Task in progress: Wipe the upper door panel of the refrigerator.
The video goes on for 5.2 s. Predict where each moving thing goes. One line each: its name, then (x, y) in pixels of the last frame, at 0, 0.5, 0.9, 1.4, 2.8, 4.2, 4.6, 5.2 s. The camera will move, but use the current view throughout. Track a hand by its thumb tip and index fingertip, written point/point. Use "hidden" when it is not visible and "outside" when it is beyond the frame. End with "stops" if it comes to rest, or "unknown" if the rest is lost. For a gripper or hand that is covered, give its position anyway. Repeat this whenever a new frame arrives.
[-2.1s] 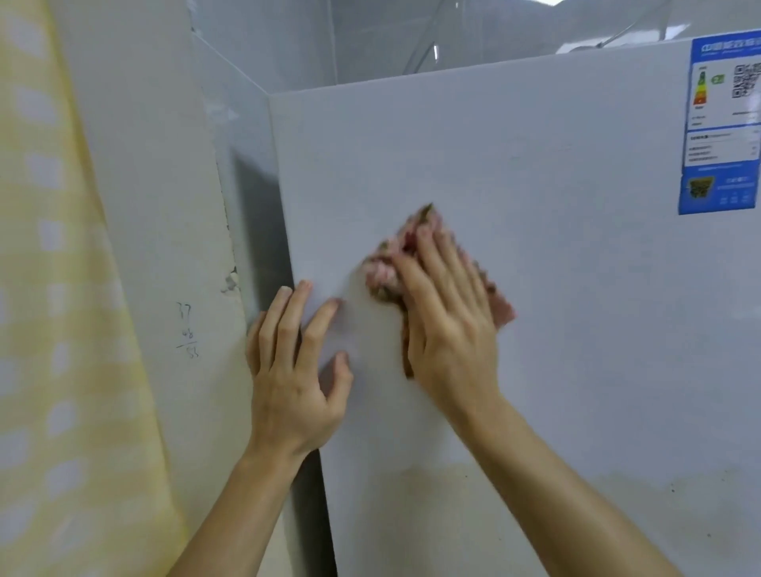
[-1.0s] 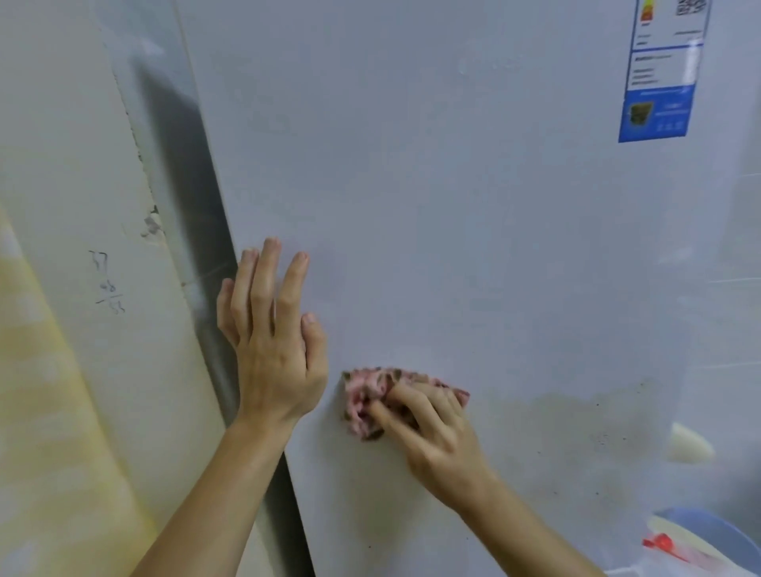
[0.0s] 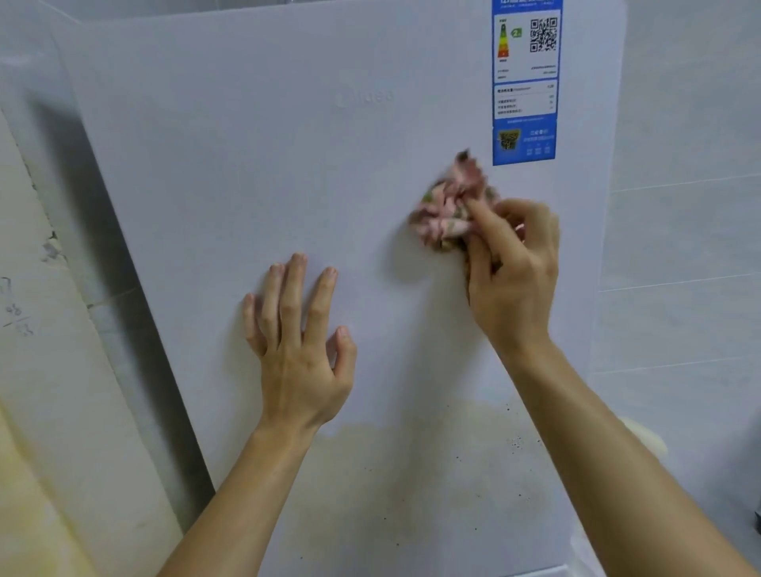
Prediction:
pink floral cleaning cloth: (457, 209) (457, 388) (511, 243) (538, 314) (482, 425) (231, 459) (227, 450) (205, 450)
left hand: (334, 323)/(320, 267) (373, 324)/(375, 265) (396, 324)/(408, 259) (433, 333)/(434, 265) (401, 363)/(404, 309) (173, 393)/(176, 346) (181, 391)/(176, 346) (164, 384)/(168, 340)
right hand: (477, 227)/(473, 205) (497, 379)/(462, 369) (548, 255)/(532, 240) (568, 310)/(550, 300) (506, 438)/(490, 409) (247, 448)/(227, 441) (247, 450)/(224, 433) (225, 450)/(204, 436)

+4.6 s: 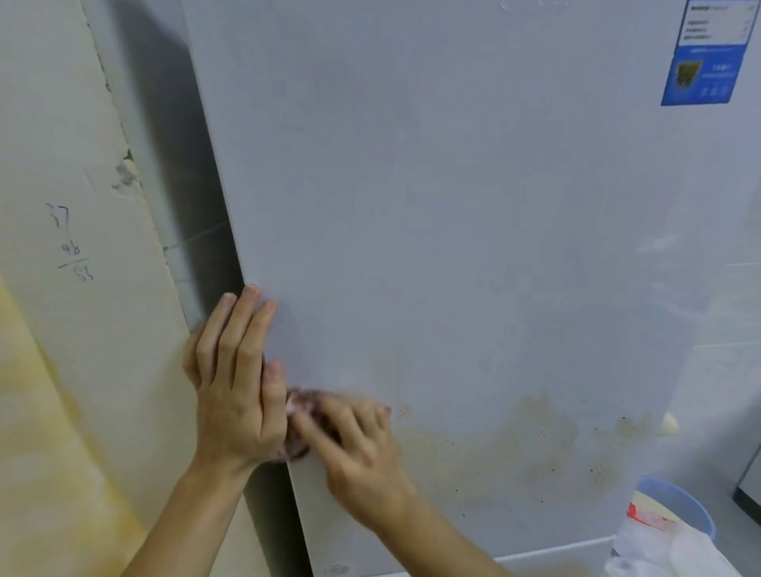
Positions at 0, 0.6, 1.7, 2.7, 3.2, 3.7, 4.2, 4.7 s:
pink floral cleaning cloth: (308, 419) (284, 418) (405, 314) (445, 361) (522, 293) (492, 454) (527, 420) (607, 302)
left hand: (269, 353)/(261, 301) (245, 345)/(250, 295) (295, 364)/(293, 309) (363, 368)/(350, 311) (396, 373)/(392, 309) (439, 373)/(446, 308) (456, 375)/(447, 309) (498, 378)/(512, 310)
right hand: (329, 419)/(302, 400) (306, 418)/(280, 403) (454, 313)/(435, 301) (485, 364)/(472, 352) (568, 301)/(554, 283) (526, 439)/(505, 438) (562, 419)/(554, 403) (650, 315)/(640, 302)

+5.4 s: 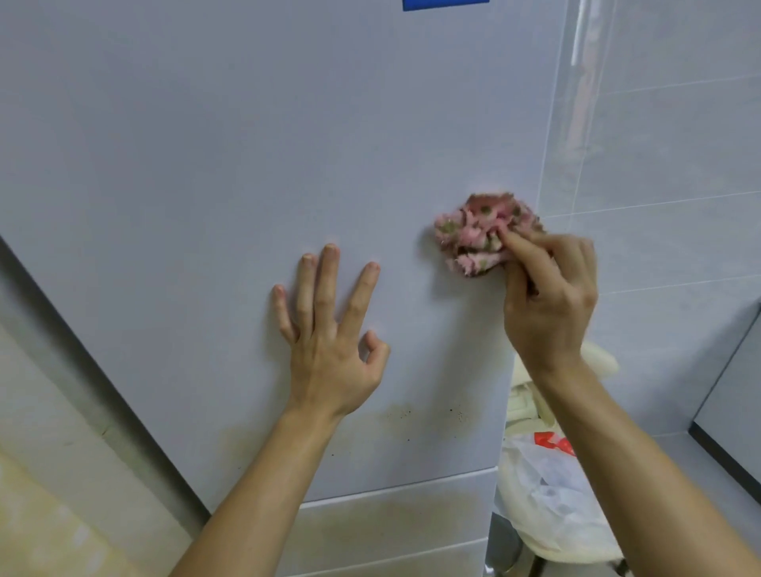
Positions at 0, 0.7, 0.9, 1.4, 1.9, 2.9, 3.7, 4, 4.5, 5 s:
pink floral cleaning cloth: (485, 232) (485, 210) (448, 377) (436, 207) (388, 342) (319, 234) (259, 299) (255, 397) (182, 393) (148, 398)
left hand: (363, 329)/(362, 260) (361, 331)/(361, 259) (361, 331)/(362, 260) (347, 333)/(326, 262) (312, 338)/(296, 266) (247, 326)/(227, 261) (203, 332)/(178, 264) (168, 346)/(151, 277) (107, 355)/(98, 289) (113, 394)/(142, 365)
right hand: (528, 246)/(516, 233) (542, 221)/(517, 200) (491, 370)/(471, 352) (496, 219)/(470, 187) (432, 333)/(404, 316) (373, 244)/(361, 217) (317, 296)/(295, 277) (290, 375)/(272, 368) (223, 378)/(202, 369) (173, 395)/(173, 400)

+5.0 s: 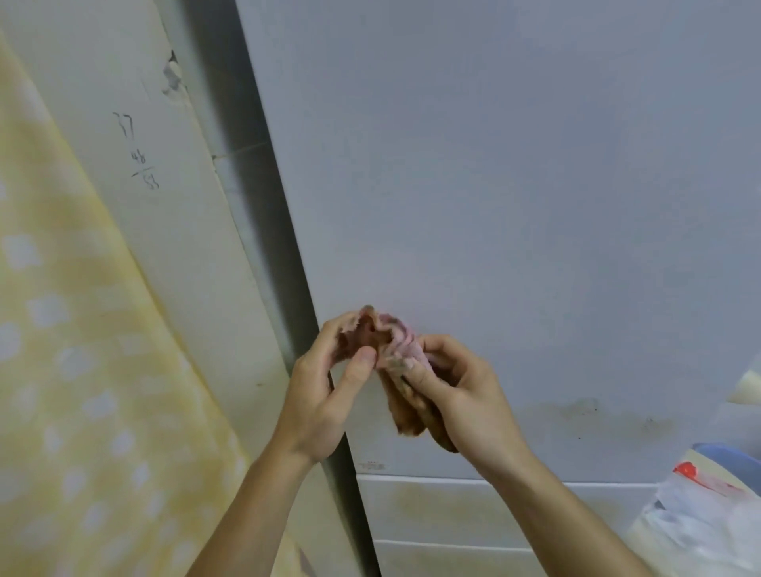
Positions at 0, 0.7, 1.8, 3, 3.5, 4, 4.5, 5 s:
pink floral cleaning cloth: (390, 355) (400, 401) (363, 215) (385, 174) (480, 246) (504, 361) (652, 132) (606, 362)
left hand: (371, 346)/(382, 322) (370, 373)/(376, 356) (252, 248)/(239, 215) (287, 252)/(266, 204) (359, 280)/(348, 226) (386, 287)/(370, 223) (453, 291)/(451, 222) (492, 290)/(479, 227)
right hand: (410, 355)/(405, 360) (432, 372)/(434, 379) (309, 248)/(325, 186) (349, 207)/(359, 148) (443, 266)/(455, 216) (475, 377)/(474, 339) (601, 163)/(646, 90) (578, 376)/(583, 334)

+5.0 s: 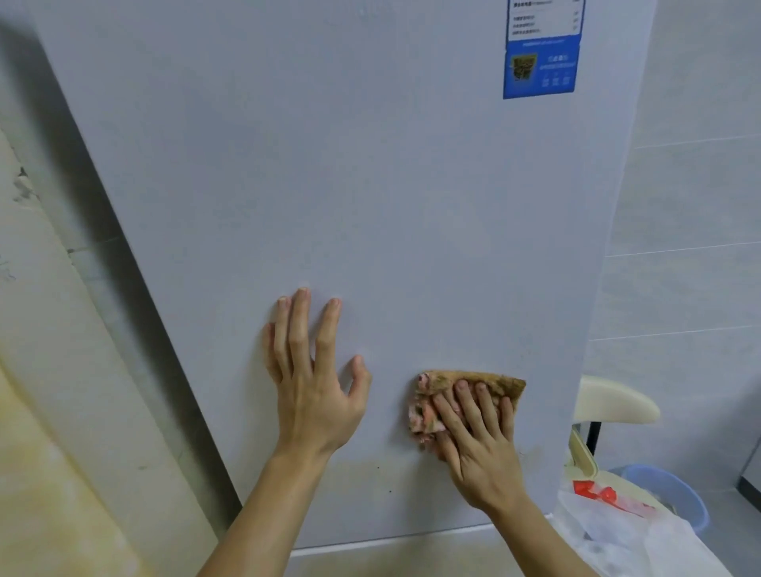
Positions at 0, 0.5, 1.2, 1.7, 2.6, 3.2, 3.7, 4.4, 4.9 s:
pink floral cleaning cloth: (461, 406) (534, 322) (574, 227) (555, 328) (391, 350) (366, 241) (334, 395) (353, 426) (343, 421)
left hand: (351, 351)/(326, 299) (408, 341)/(395, 287) (419, 344)/(402, 288) (423, 345)/(406, 290) (297, 343)/(280, 294) (259, 346)/(233, 299) (245, 376)/(217, 326) (244, 392)/(221, 346) (262, 429)/(244, 395)
right hand: (443, 421)/(440, 382) (506, 343)/(523, 299) (569, 249)/(590, 199) (537, 346)/(550, 302) (377, 368)/(363, 332) (341, 262)/(351, 213) (334, 403)/(308, 378) (358, 433)/(331, 407) (325, 438)/(327, 405)

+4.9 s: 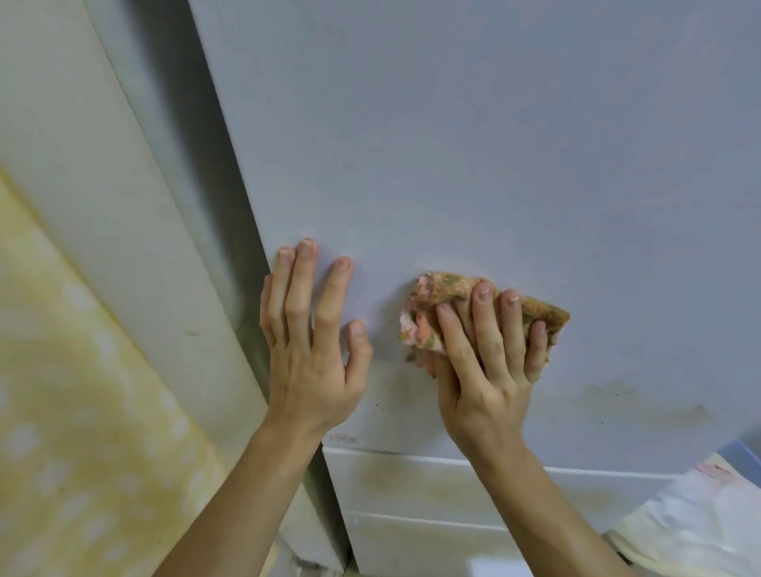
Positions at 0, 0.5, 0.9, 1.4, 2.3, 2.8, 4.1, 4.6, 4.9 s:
pink floral cleaning cloth: (473, 321) (475, 332) (434, 379) (364, 352) (348, 438) (408, 386) (511, 400) (520, 453) (590, 406)
left hand: (352, 312)/(334, 259) (345, 344)/(339, 298) (335, 386)/(334, 345) (261, 366)/(245, 333) (268, 379)/(248, 349) (328, 399)/(320, 365) (413, 418)/(396, 381) (438, 421)/(433, 389) (459, 423)/(453, 392)
right hand: (441, 339)/(453, 295) (451, 334)/(455, 296) (408, 385)/(410, 347) (331, 359)/(330, 317) (336, 442)/(325, 426) (386, 395)/(397, 365) (488, 411)/(498, 370) (499, 456)/(506, 432) (557, 409)/(586, 380)

